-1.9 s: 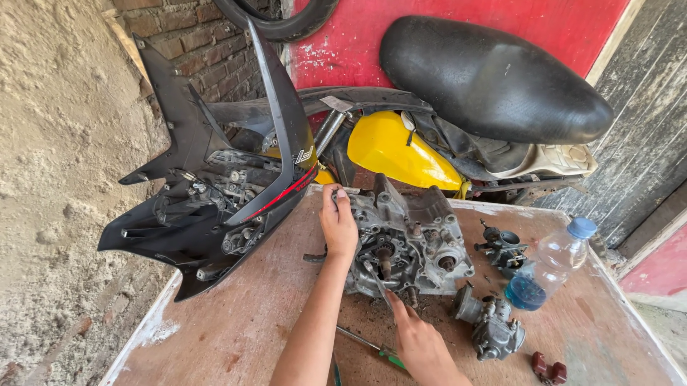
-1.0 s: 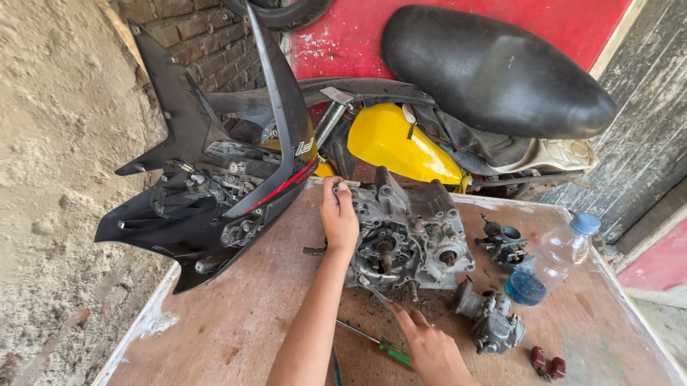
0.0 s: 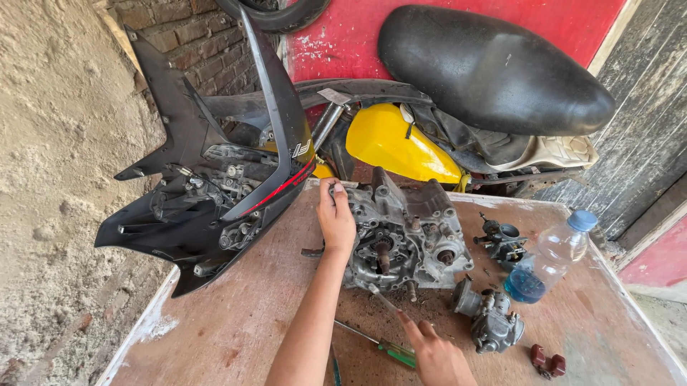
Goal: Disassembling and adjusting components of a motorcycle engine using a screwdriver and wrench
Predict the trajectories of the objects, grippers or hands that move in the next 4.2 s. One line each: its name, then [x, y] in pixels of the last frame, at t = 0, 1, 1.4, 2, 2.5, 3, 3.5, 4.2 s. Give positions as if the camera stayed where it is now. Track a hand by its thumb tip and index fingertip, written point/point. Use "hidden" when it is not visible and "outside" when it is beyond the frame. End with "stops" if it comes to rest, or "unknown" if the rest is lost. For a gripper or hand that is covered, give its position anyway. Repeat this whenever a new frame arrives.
clear-handled toothbrush: [385, 301] [437, 291] [437, 285] [448, 283] [451, 280] [447, 282] [451, 285] [446, 285]
left hand: [338, 189]/[342, 186] [365, 225]/[340, 207] [380, 293]/[371, 274] [382, 267]/[341, 236] [371, 264]/[345, 239] [370, 266]/[344, 241] stops
right hand: [426, 346]/[403, 307] [465, 339]/[455, 301] [465, 331]/[452, 288] [503, 309]/[471, 279] [502, 303]/[469, 272] [498, 308]/[470, 275] [493, 310]/[468, 284] [490, 314]/[463, 288]

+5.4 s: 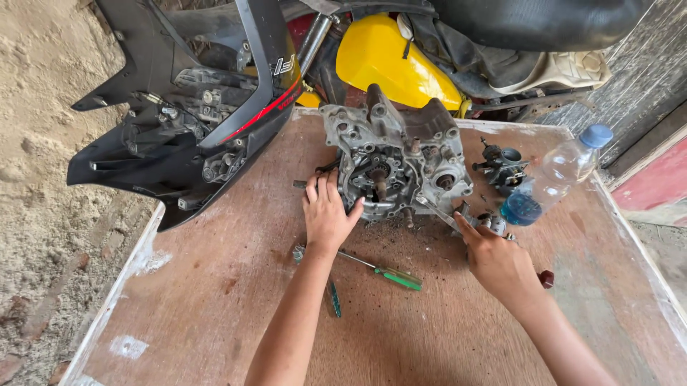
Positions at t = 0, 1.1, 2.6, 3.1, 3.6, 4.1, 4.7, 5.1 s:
clear-handled toothbrush: [440, 213] [432, 214] [441, 215] [436, 174] [427, 165] [411, 154] [380, 168] [345, 157]
left hand: [360, 202]/[335, 172] [361, 201]/[337, 172] [361, 199]/[337, 170] [361, 200]/[337, 171] [362, 201]/[337, 170] [362, 201]/[338, 170] [385, 211]/[383, 187] [354, 177]/[368, 184]
right hand: [474, 243]/[460, 219] [470, 241]/[451, 219] [478, 247]/[460, 220] [468, 215]/[455, 181] [449, 203]/[440, 174] [437, 184]/[425, 154] [407, 206]/[396, 179] [404, 144]/[401, 132]

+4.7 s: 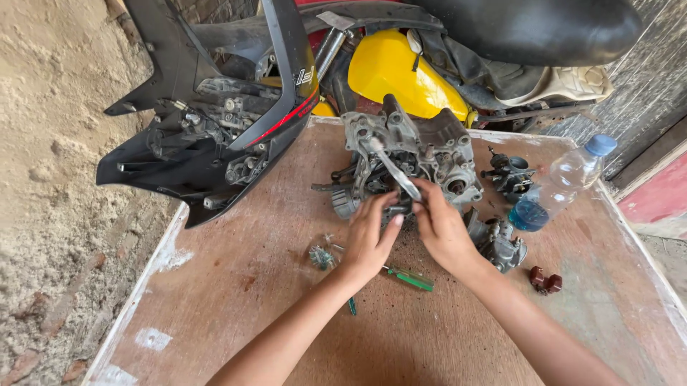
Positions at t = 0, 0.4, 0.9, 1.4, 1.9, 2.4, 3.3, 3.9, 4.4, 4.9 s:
clear-handled toothbrush: [395, 172] [361, 161] [381, 186] [404, 185] [412, 182] [423, 191] [416, 192] [418, 200] [418, 193] [415, 188]
left hand: [400, 213]/[397, 190] [371, 180]/[383, 187] [378, 209]/[380, 202] [402, 203]/[402, 197] [418, 204]/[410, 187] [429, 213]/[419, 198] [421, 212]/[414, 200] [423, 223]/[422, 215] [431, 212]/[430, 203] [426, 203]/[430, 198]
right hand: [422, 207]/[411, 181] [418, 149]/[414, 138] [406, 109]/[413, 110] [409, 113]/[416, 114] stops

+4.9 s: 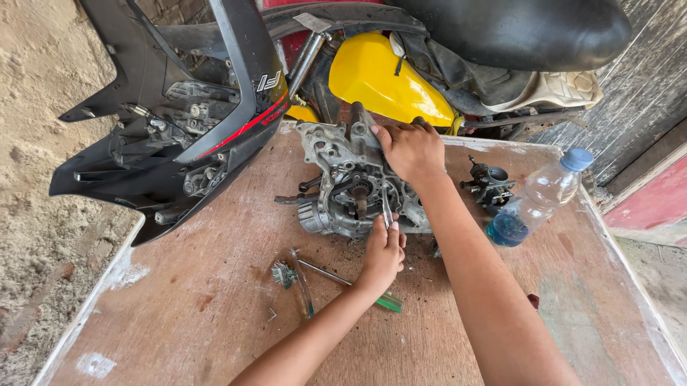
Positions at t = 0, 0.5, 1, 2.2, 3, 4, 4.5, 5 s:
clear-handled toothbrush: [385, 208] [377, 203] [383, 209] [376, 219] stops
left hand: [395, 225]/[402, 219] [386, 220]/[397, 218] [394, 229]/[403, 224] [368, 241]/[367, 238] [368, 247]/[365, 224] [355, 253]/[353, 239] [356, 248]/[358, 229] [359, 246]/[360, 220]

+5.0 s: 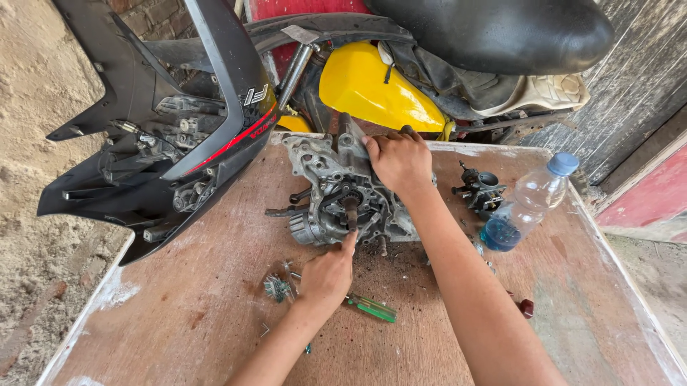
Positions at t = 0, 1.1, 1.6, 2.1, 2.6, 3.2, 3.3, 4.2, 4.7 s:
clear-handled toothbrush: [365, 227] [357, 235] [338, 230] [342, 233] [357, 231] [346, 244] [348, 244] [349, 253] [349, 253]
left hand: [350, 253]/[350, 226] [335, 259]/[343, 239] [336, 247]/[333, 224] [338, 254]/[333, 233] [344, 259]/[339, 227] [325, 261]/[331, 234] [326, 264]/[336, 236] [332, 271]/[330, 271] [326, 269]/[324, 264]

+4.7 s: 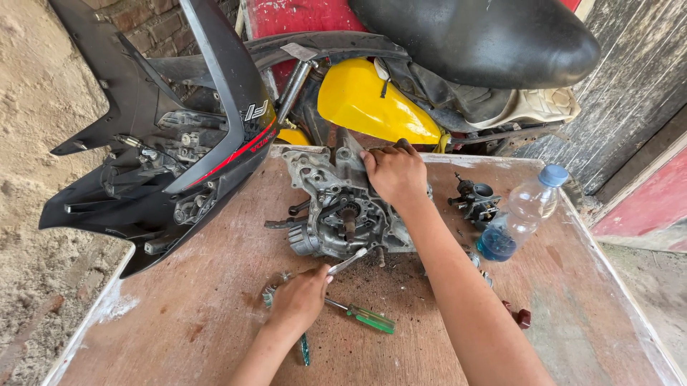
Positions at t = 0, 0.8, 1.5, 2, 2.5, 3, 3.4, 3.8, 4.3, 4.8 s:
clear-handled toothbrush: [347, 263] [339, 262] [330, 253] [325, 245] [315, 242] [309, 232] [312, 228] [319, 225] [324, 218] [330, 220]
left hand: [324, 279]/[323, 274] [318, 275]/[313, 274] [311, 271]/[309, 271] [308, 264]/[304, 263] [295, 256]/[291, 262] [288, 250]/[284, 256] [294, 248]/[289, 250] [303, 249]/[299, 250] [309, 241]/[308, 245] [313, 242]/[315, 245]

